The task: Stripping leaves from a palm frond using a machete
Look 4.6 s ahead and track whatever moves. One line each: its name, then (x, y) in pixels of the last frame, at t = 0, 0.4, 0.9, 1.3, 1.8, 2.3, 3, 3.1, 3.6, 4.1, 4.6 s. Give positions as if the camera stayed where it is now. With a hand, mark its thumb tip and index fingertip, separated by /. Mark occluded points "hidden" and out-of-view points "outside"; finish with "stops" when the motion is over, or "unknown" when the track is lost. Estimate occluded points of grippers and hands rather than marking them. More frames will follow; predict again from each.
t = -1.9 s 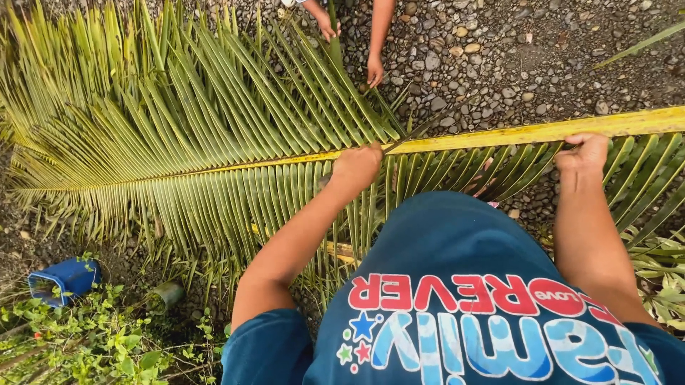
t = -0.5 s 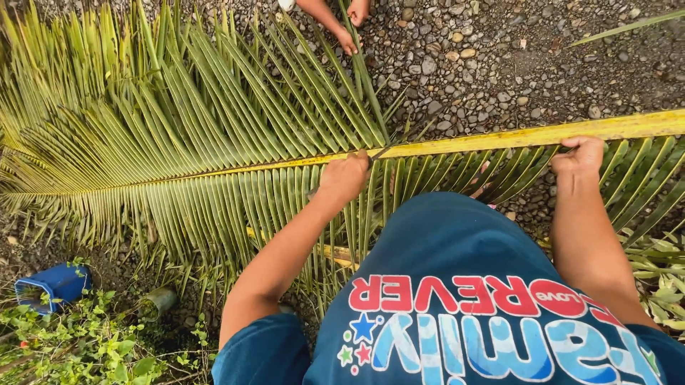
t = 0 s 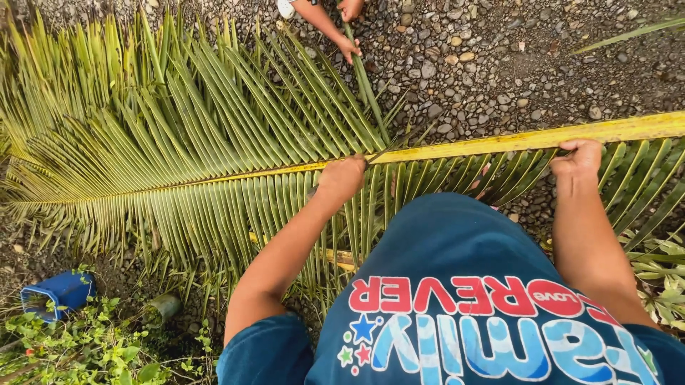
dark-bladed machete: (379, 154) (370, 159) (379, 155) (389, 145) (380, 145) (393, 141) (391, 152) (395, 146) (387, 148) (372, 148) (373, 154)
large palm frond with yellow midrib: (323, 165) (315, 165) (324, 162) (329, 161) (326, 156) (340, 151) (340, 160) (342, 158) (339, 157) (334, 164) (334, 163)
left hand: (350, 171)/(357, 165) (343, 173)/(346, 169) (352, 168)/(352, 168) (372, 160)/(365, 149) (359, 160)/(358, 157) (365, 160)/(370, 155) (361, 168)/(367, 163) (360, 162)/(375, 152) (354, 162)/(365, 153) (340, 163)/(352, 161) (344, 173)/(350, 172)
right hand: (563, 143)/(574, 131) (562, 145)/(570, 135) (562, 141)/(565, 142) (561, 143)/(569, 139) (592, 122)/(602, 117) (634, 118)/(653, 117) (625, 127)/(640, 138) (624, 127)/(640, 136) (619, 130)/(630, 130) (612, 135)/(625, 142) (605, 135)/(613, 129)

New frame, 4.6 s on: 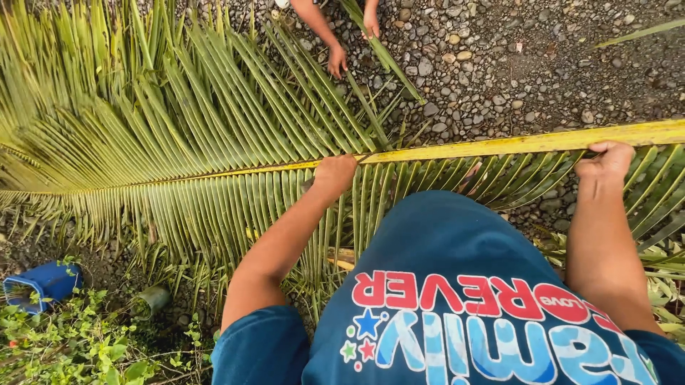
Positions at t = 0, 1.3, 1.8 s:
right hand: (597, 146)/(605, 140) (602, 143)/(616, 152) (594, 145)/(601, 142)

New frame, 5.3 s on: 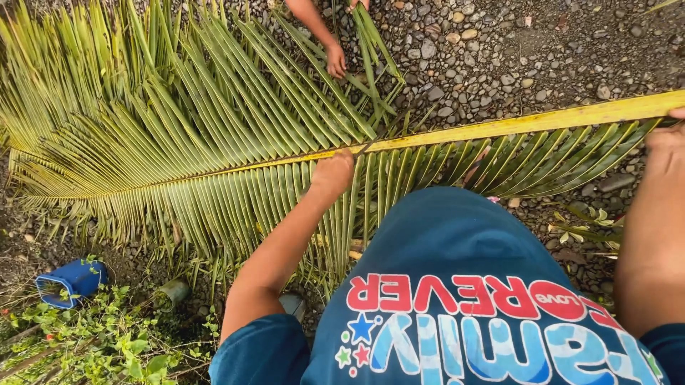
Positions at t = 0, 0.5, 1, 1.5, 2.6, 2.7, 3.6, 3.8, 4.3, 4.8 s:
dark-bladed machete: (367, 145) (370, 145) (356, 149) (366, 147) (359, 143) (354, 150) (379, 130) (417, 115) (429, 121) (439, 73)
large palm frond with yellow midrib: (340, 152) (342, 152) (342, 151) (342, 150) (341, 154) (340, 154) (342, 156) (364, 159) (371, 163) (382, 134)
left hand: (331, 171)/(344, 162) (353, 160)/(353, 163) (338, 178)/(333, 175) (350, 168)/(345, 162) (336, 161)/(338, 146) (321, 174)/(327, 169) (358, 164)/(352, 164) (395, 149)/(393, 153) (412, 144)/(408, 153) (427, 105)/(420, 114)
right hand: (669, 103)/(649, 102) (663, 104)/(631, 110) (678, 99)/(676, 103) (670, 114)/(675, 116) (660, 108)/(676, 129) (659, 109)/(669, 115) (669, 127)/outside (675, 140)/outside (681, 148)/outside (602, 131)/(611, 126)

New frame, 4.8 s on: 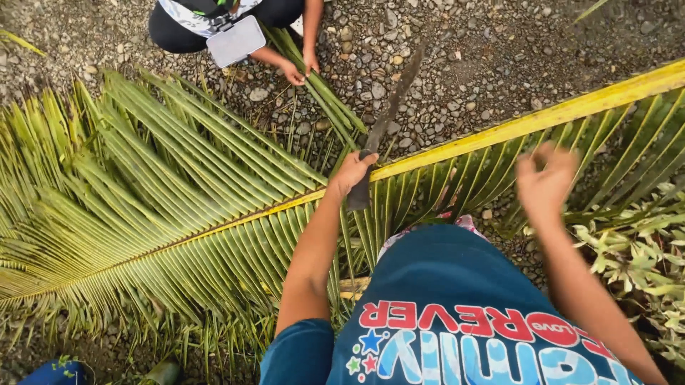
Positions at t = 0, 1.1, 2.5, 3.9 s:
dark-bladed machete: (382, 125) (380, 144) (386, 175) (371, 181)
large palm frond with yellow midrib: (342, 186) (336, 179) (333, 190) (323, 198)
left hand: (378, 154)/(374, 162) (373, 162)/(367, 153) (346, 207)/(357, 197) (359, 202)/(355, 196)
right hand: (528, 159)/(534, 154) (563, 91)/(542, 98) (516, 140)/(517, 128) (507, 154)/(516, 141)

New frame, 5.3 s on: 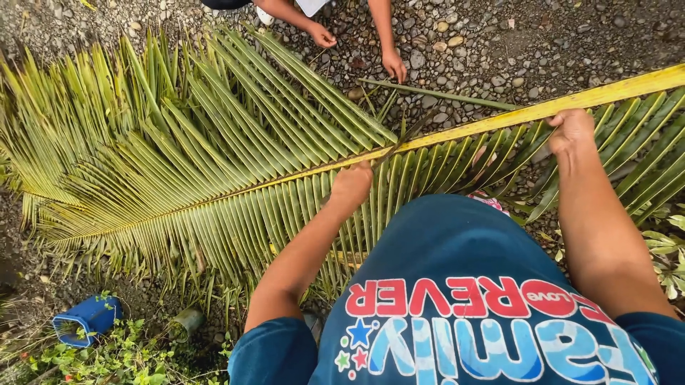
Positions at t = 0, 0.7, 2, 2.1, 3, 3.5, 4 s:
dark-bladed machete: (392, 151) (391, 150) (404, 138) (397, 144) (389, 148) stops
left hand: (350, 182)/(358, 173) (351, 181)/(361, 164) (379, 169)/(374, 169) (360, 176)/(364, 170) (352, 177)/(359, 169) (364, 180)/(365, 174) (359, 183)/(361, 174)
right hand: (551, 126)/(569, 116) (546, 126)/(563, 112) (541, 129)/(550, 114) (541, 128)/(551, 112) (540, 125)/(549, 105) (538, 128)/(546, 112) (540, 130)/(550, 114)

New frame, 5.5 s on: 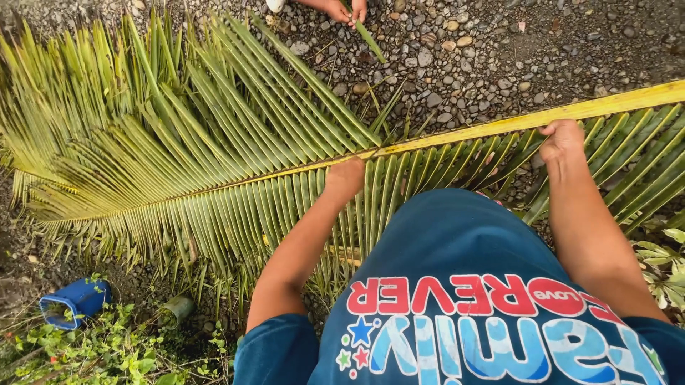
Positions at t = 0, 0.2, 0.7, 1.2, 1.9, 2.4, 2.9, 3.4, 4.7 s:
dark-bladed machete: (379, 151) (376, 148) (375, 154) (380, 147) (377, 152) (387, 143) (395, 136) (396, 135) (384, 151)
left hand: (341, 178)/(350, 175) (347, 163)/(354, 161) (348, 174)/(350, 170) (357, 173)/(357, 171) (362, 178)/(355, 174) (352, 172)/(357, 163) (372, 164)/(367, 164) (366, 164)/(367, 167) (346, 184)/(351, 174)
right hand: (543, 132)/(552, 116) (548, 133)/(562, 122) (549, 127)/(563, 115) (569, 113)/(583, 104) (563, 118)/(577, 104) (563, 118)/(576, 101) (561, 121)/(571, 101) (557, 124)/(570, 105) (557, 128)/(566, 107)

